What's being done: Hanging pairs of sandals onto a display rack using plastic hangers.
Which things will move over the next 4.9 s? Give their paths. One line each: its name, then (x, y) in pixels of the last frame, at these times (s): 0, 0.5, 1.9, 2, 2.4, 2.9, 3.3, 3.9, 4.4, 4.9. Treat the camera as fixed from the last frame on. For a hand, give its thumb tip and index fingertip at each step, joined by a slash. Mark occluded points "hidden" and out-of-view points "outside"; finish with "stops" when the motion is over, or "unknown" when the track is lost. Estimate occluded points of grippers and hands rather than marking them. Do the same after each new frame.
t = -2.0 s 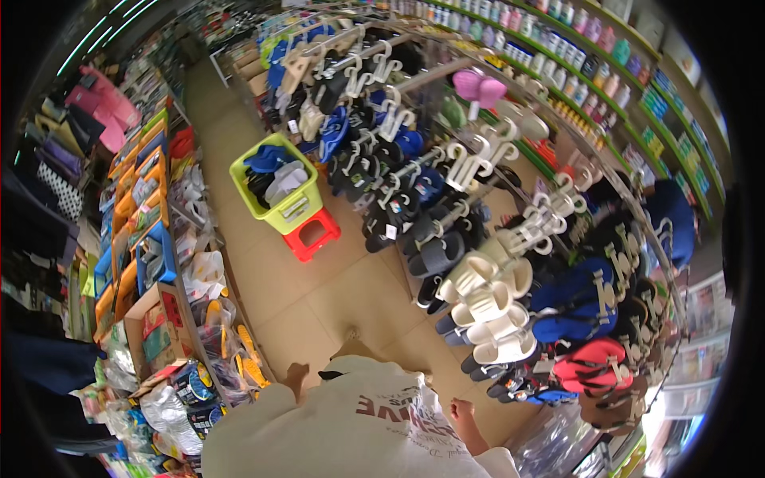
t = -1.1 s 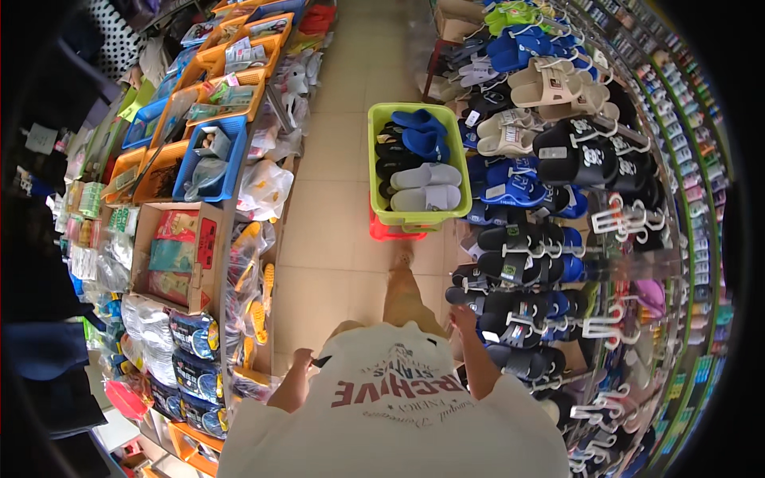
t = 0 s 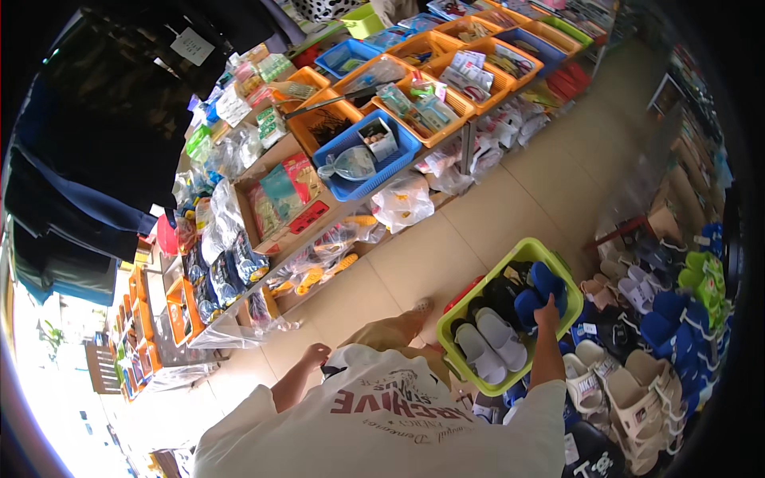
blue slide sandal: (547, 284) (543, 289) (479, 335) (475, 339) (482, 333) (442, 425) (359, 476) outside outside outside
blue slide sandal: (532, 308) (529, 309) (454, 386) (449, 387) (449, 384) (386, 433) (304, 474) outside outside outside
left hand: (330, 350)/(331, 351) (335, 367)/(336, 366) (471, 345)/(471, 330) (466, 337)/(468, 331) (457, 342)/(468, 335) (399, 407)/(432, 399) (333, 452)/(364, 459) outside outside outside
right hand: (539, 311)/(553, 293) (547, 316)/(553, 307) (487, 368)/(493, 361) (483, 371)/(490, 363) (473, 387)/(495, 380) (403, 442)/(408, 449) (332, 476)/outside outside outside outside

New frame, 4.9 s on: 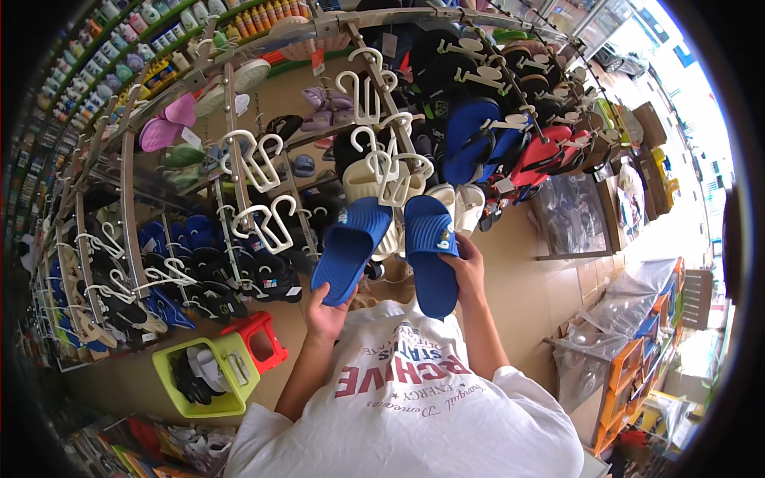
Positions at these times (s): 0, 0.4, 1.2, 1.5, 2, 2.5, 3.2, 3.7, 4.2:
blue slide sandal: (350, 249) (344, 221) (314, 140) (307, 120) (312, 97) (326, 94) (332, 115) (328, 110) (339, 124)
blue slide sandal: (430, 255) (431, 229) (416, 195) (411, 186) (412, 167) (412, 170) (416, 140) (412, 155) (411, 154)
left hand: (326, 285)/(335, 263) (334, 267)/(325, 247) (338, 183)/(313, 171) (333, 158)/(308, 146) (332, 135)/(307, 123) (340, 142)/(314, 124) (335, 171)/(311, 152) (337, 166)/(310, 150) (348, 180)/(321, 162)
right hand: (441, 255)/(449, 232) (438, 235)/(446, 203) (419, 201)/(435, 168) (415, 191)/(430, 159) (415, 176)/(434, 145) (414, 177)/(433, 148) (417, 160)/(440, 134) (411, 170)/(433, 145) (408, 173)/(428, 143)

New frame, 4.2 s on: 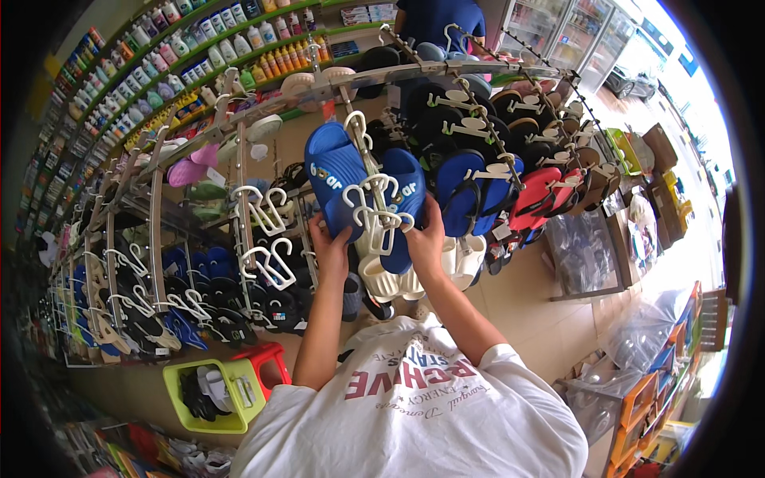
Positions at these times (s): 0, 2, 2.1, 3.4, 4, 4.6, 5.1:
blue slide sandal: (402, 206) (375, 165) (372, 166) (382, 162) stops
left hand: (349, 228)/(325, 211) (359, 233)/(341, 221) (361, 234)/(340, 221) (336, 393)/(336, 392) (344, 393)/(344, 395) (356, 403)/(356, 403) (353, 411)/(354, 411)
right hand: (402, 222)/(422, 194) (382, 208)/(389, 187) (381, 210)/(389, 190) (429, 212)/(427, 218) (359, 149)/(361, 149) (369, 141)/(367, 137) (381, 287)/(387, 288)

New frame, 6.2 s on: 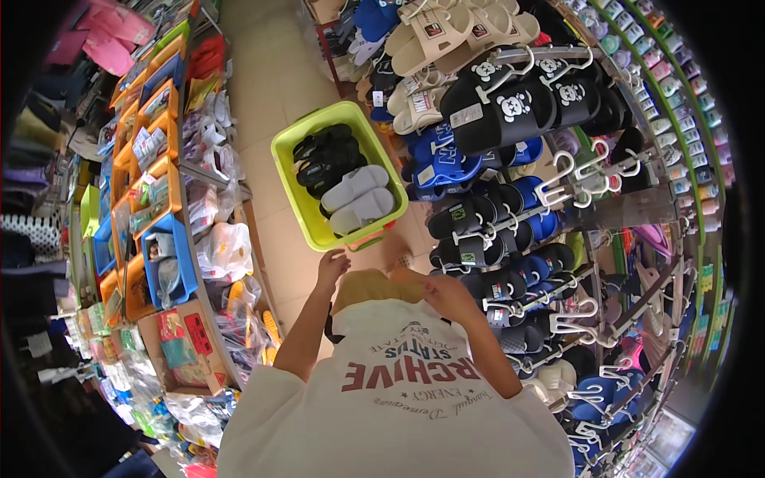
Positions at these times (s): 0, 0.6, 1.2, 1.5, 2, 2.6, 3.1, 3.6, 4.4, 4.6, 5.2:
lavender bear slide sandal: (354, 186) (361, 184) (365, 164) (408, 195) (454, 292) (439, 356) (440, 377) (437, 420) (561, 429) (578, 417) (609, 395)
lavender bear slide sandal: (362, 210) (370, 209) (371, 200) (415, 239) (452, 332) (446, 378) (445, 409) (436, 436) (493, 466) (511, 450) (541, 439)
left hand: (344, 255)/(343, 250) (356, 195)/(359, 199) (356, 178)/(367, 184) (393, 203)/(410, 214) (427, 283)/(438, 308) (409, 349)/(405, 352) (403, 342)/(426, 319) (405, 393)/(418, 382) (524, 415)/(532, 403) (544, 405)/(553, 393) (578, 393)/(585, 375)
right hand: (425, 295)/(423, 284) (404, 288)/(411, 279) (380, 296)/(389, 289) (399, 289)/(423, 282) (416, 325)/(433, 316) (422, 378)/(437, 347) (424, 400)/(439, 367) (419, 428)/(433, 407) (472, 453)/(484, 454) (492, 440)/(501, 441) (524, 433)/(530, 431)

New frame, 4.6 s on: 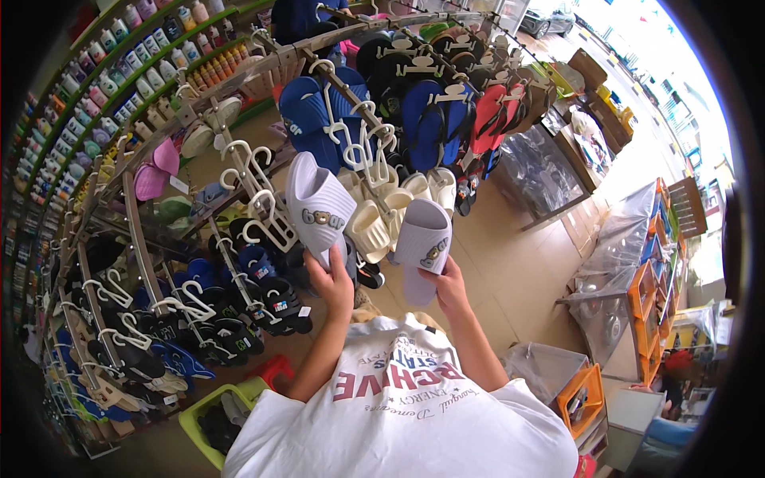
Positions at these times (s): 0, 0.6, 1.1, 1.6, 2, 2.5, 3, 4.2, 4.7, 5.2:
lavender bear slide sandal: (318, 208) (294, 162) (287, 143) (311, 150) (317, 165) (319, 164) (323, 177) (328, 182) (347, 170) (349, 175)
lavender bear slide sandal: (423, 249) (409, 205) (408, 188) (412, 188) (416, 178) (409, 168) (412, 152) (378, 146) stops
left hand: (334, 247)/(319, 240) (319, 194)/(299, 190) (316, 174)/(288, 174) (329, 184)/(307, 178) (335, 194)/(325, 192) (338, 195)/(319, 190) (338, 207)/(320, 201) (342, 206)/(318, 197) (379, 189)/(312, 156) (379, 195)/(316, 155)
right hand: (420, 271)/(426, 252) (409, 225)/(412, 210) (408, 208)/(408, 192) (413, 209)/(413, 191) (418, 201)/(419, 184) (412, 192)/(414, 172) (414, 176)/(419, 160) (389, 160)/(383, 146) stops

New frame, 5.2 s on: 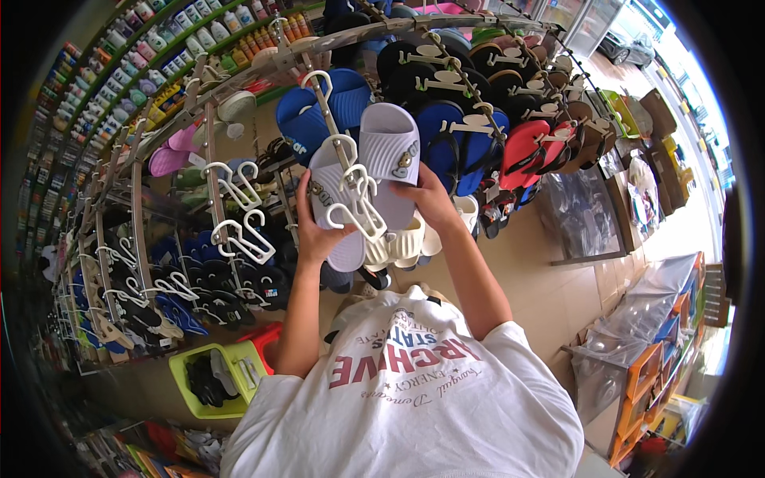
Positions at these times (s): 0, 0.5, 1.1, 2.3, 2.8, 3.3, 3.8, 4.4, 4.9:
lavender bear slide sandal: (336, 201) (327, 202) (326, 197) (321, 195) (318, 194) (319, 185) (325, 185) (327, 195) (327, 195)
lavender bear slide sandal: (390, 163) (387, 170) (385, 182) (380, 183) (375, 178) (373, 168) stops
left hand: (362, 229)/(308, 171) (361, 223)/(303, 174) (360, 215)/(297, 173) (358, 218)/(297, 176) (355, 212)/(303, 178) (351, 215)/(310, 191) (356, 222)/(352, 214) (345, 236)/(346, 229) (302, 352)/(303, 349)
right hand: (393, 188)/(394, 164) (396, 191)/(394, 168) (394, 206)/(389, 182) (387, 205)/(382, 183) (382, 205)/(382, 188) (386, 202)/(389, 193) (385, 214)/(386, 205) (386, 212)/(385, 205) (415, 243)/(415, 246)

